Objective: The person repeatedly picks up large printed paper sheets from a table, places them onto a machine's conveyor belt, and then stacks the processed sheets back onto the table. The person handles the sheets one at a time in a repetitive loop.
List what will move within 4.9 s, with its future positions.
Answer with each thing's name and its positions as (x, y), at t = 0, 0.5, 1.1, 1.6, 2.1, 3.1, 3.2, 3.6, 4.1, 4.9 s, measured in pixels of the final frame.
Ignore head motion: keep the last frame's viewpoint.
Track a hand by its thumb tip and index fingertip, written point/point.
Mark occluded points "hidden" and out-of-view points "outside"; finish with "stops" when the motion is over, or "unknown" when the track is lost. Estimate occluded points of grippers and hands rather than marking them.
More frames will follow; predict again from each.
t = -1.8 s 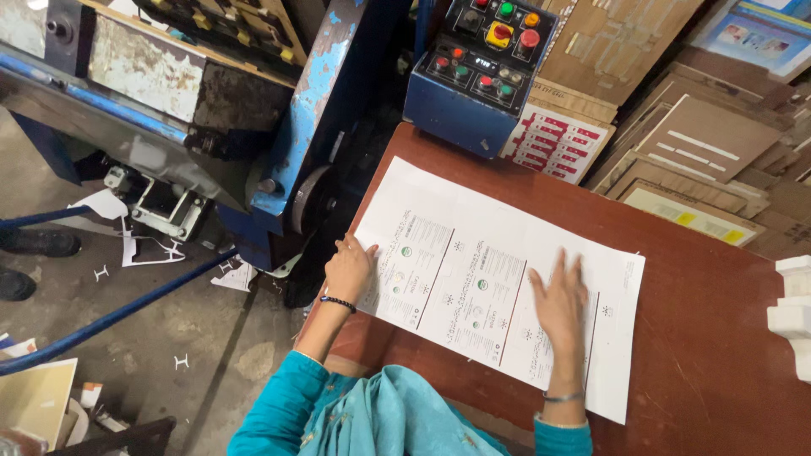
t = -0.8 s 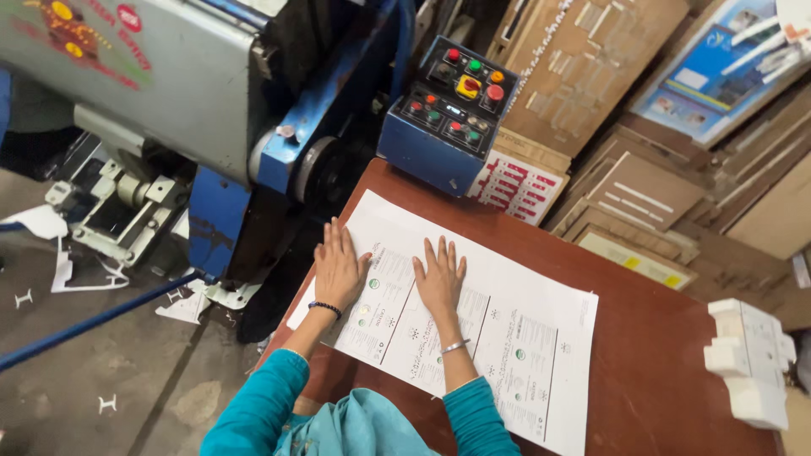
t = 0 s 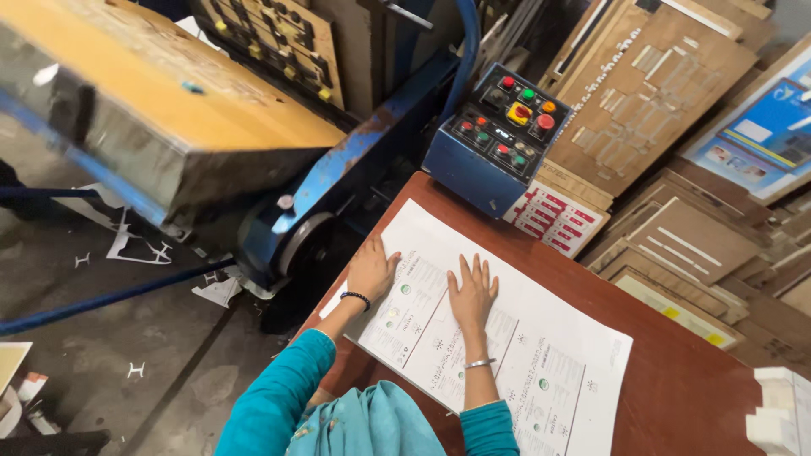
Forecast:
printed white paper sheet: hidden (80, 102) hidden hidden hidden (440, 246) (482, 290) (485, 322) (477, 335) (443, 225)
printed white paper sheet: hidden hidden hidden hidden hidden (98, 83) (98, 83) hidden hidden (109, 13)
left hand: (399, 255)/(376, 236) (402, 255)/(379, 237) (403, 255)/(380, 237) (402, 253)/(383, 243) (355, 226)/(364, 238) (244, 228)/(299, 225) (289, 236)/(334, 242) (346, 327)/(343, 258) (343, 321)/(353, 283) (313, 304)/(315, 284)
right hand: (448, 273)/(462, 256) (450, 275)/(463, 258) (452, 277)/(465, 260) (455, 285)/(471, 265) (447, 178)/(444, 181) unknown

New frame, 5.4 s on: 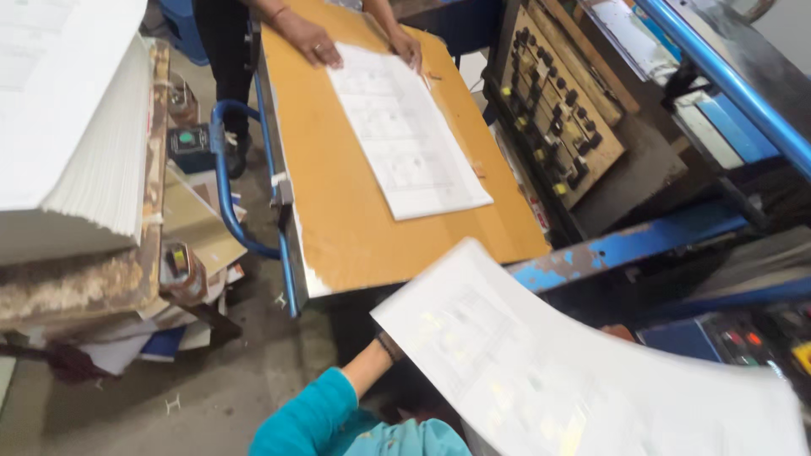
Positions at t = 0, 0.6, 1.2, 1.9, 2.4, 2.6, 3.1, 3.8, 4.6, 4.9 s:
printed white paper sheet: (583, 380) outside outside outside outside outside hidden hidden hidden hidden
printed white paper sheet: (403, 133) hidden hidden (466, 62) (555, 338) outside outside outside outside outside
printed white paper sheet: hidden hidden hidden hidden (383, 112) (383, 112) hidden hidden (432, 87) (576, 361)
left hand: (425, 292)/(460, 304) (459, 409)/(496, 366) (464, 415)/(485, 386) (433, 365)/(435, 345) (399, 273)/(429, 283) (463, 337)/(477, 358) (454, 439)/(494, 376) (467, 455)/(497, 389) (437, 339)/(448, 341) (405, 276)/(437, 289)
right hand: (637, 391)/(639, 347) outside outside (504, 158)/(507, 139) outside/(699, 449) outside outside outside (468, 187)/(455, 171) outside

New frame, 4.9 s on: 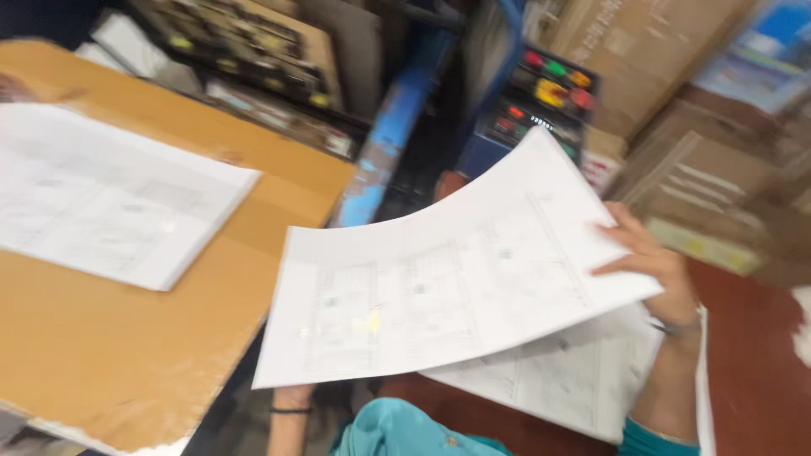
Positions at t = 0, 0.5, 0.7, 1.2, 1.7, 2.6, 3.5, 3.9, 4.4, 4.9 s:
printed white paper sheet: (450, 285) (576, 357) (581, 354) (577, 342) (542, 313) (542, 313) hidden hidden hidden hidden
printed white paper sheet: (101, 193) hidden hidden hidden hidden (564, 297) (549, 332) (580, 337) (575, 320) (575, 320)
left hand: (278, 331)/(315, 314) (436, 350)/(421, 305) (432, 391)/(425, 322) (428, 356)/(427, 313) (397, 357)/(375, 314) (353, 308)/(382, 302) (429, 372)/(429, 324) (445, 387)/(428, 314) (350, 369)/(338, 347) (367, 348)/(369, 332)
right hand: (605, 289)/(593, 278) (740, 428)/(738, 410) (713, 351)/(739, 327) (695, 308)/(698, 295) (489, 111)/(488, 104) (758, 346)/(748, 331) (701, 309)/(696, 299) (599, 255)/(594, 237) (279, 128)/(267, 109) (437, 220)/(417, 207)

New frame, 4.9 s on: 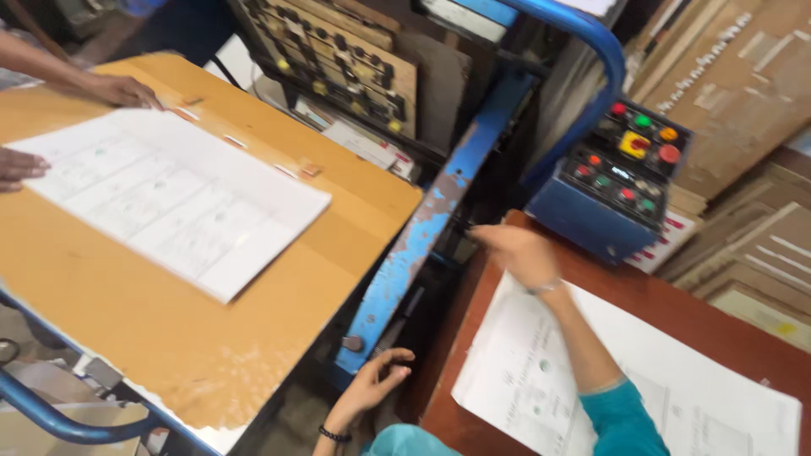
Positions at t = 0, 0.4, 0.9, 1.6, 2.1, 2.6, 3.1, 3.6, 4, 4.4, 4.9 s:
printed white paper sheet: (171, 196) (171, 196) (171, 196) (171, 196) (171, 196) (204, 164) (214, 181) (337, 273) (449, 329) (622, 398) (623, 390)
left hand: (405, 372)/(410, 356) (472, 374)/(456, 346) (519, 369)/(499, 329) (522, 372)/(489, 324) (498, 366)/(475, 315) (297, 237)/(289, 212) (282, 250)/(281, 251) (419, 404)/(423, 379) (351, 340)/(380, 327) (462, 357)/(468, 337) (480, 395)/(469, 330)
right hand: (498, 255)/(479, 238) (648, 354)/(671, 338) (644, 351)/(665, 338) (650, 353)/(671, 339) (656, 350)/(671, 334) (662, 347)/(675, 333) (575, 341)/(586, 324) (422, 327)/(413, 311) (582, 405)/(580, 361) outside outside

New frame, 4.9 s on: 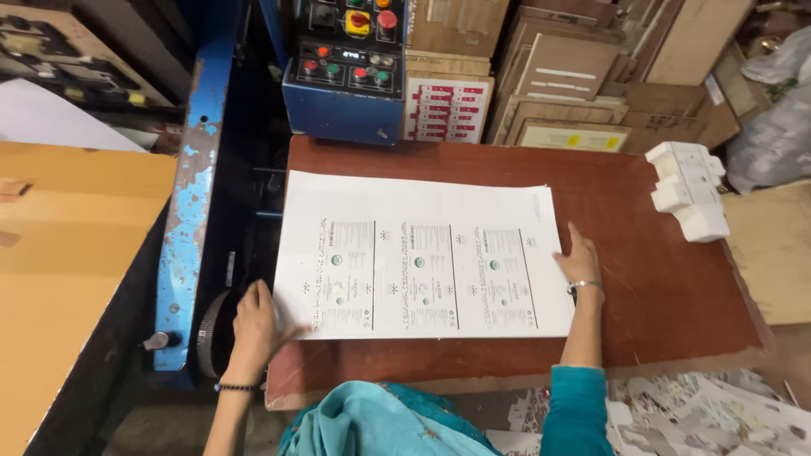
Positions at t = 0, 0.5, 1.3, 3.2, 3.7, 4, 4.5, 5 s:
torn printed paper sheet: (57, 117) (57, 117) (57, 117) outside (417, 254) (423, 253) (420, 254) (414, 253)
left hand: (303, 328)/(262, 278) (295, 327)/(282, 287) (299, 314)/(251, 276) outside (321, 309)/(323, 283) (347, 359)/(349, 302) (296, 348)/(282, 279) (283, 331)/(291, 274)
right hand: (554, 255)/(571, 226) (533, 187)/(538, 185) (441, 225)/(451, 202) outside (585, 263)/(579, 258) (578, 312)/(569, 303) (534, 220)/(554, 183) (537, 192)/(541, 180)

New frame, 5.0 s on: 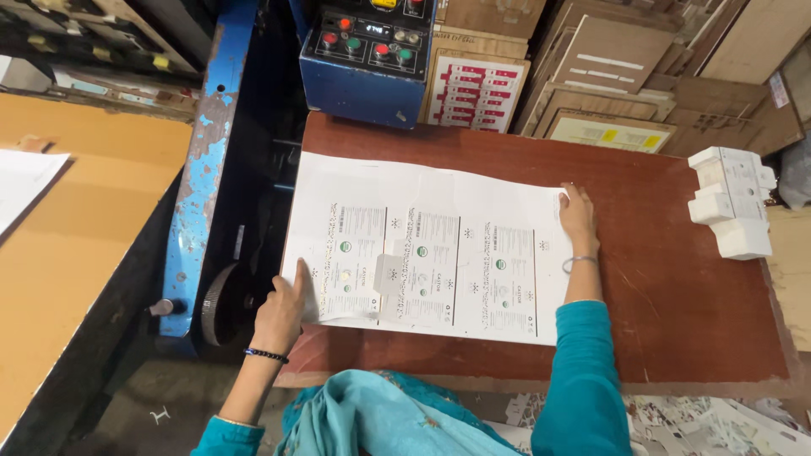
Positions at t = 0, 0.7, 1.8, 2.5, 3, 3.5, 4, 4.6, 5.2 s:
torn printed paper sheet: (424, 247) (433, 251) (435, 248) (441, 244) (438, 245) (438, 245) (433, 249) (431, 247) (426, 244)
left hand: (286, 314)/(298, 259) (300, 330)/(300, 274) (304, 268)/(295, 240) (328, 273)/(314, 240) (339, 321)/(317, 255) (315, 322)/(321, 300) (279, 305)/(271, 286) (292, 298)/(281, 280) (289, 288)/(282, 268)
right hand: (561, 194)/(566, 181) (416, 285)/(415, 250) (574, 199)/(582, 198) (387, 288)/(379, 252) (385, 312)/(375, 270) (376, 338)/(357, 300) (367, 313)/(361, 305) (371, 327)/(363, 300) (447, 305)/(437, 285)

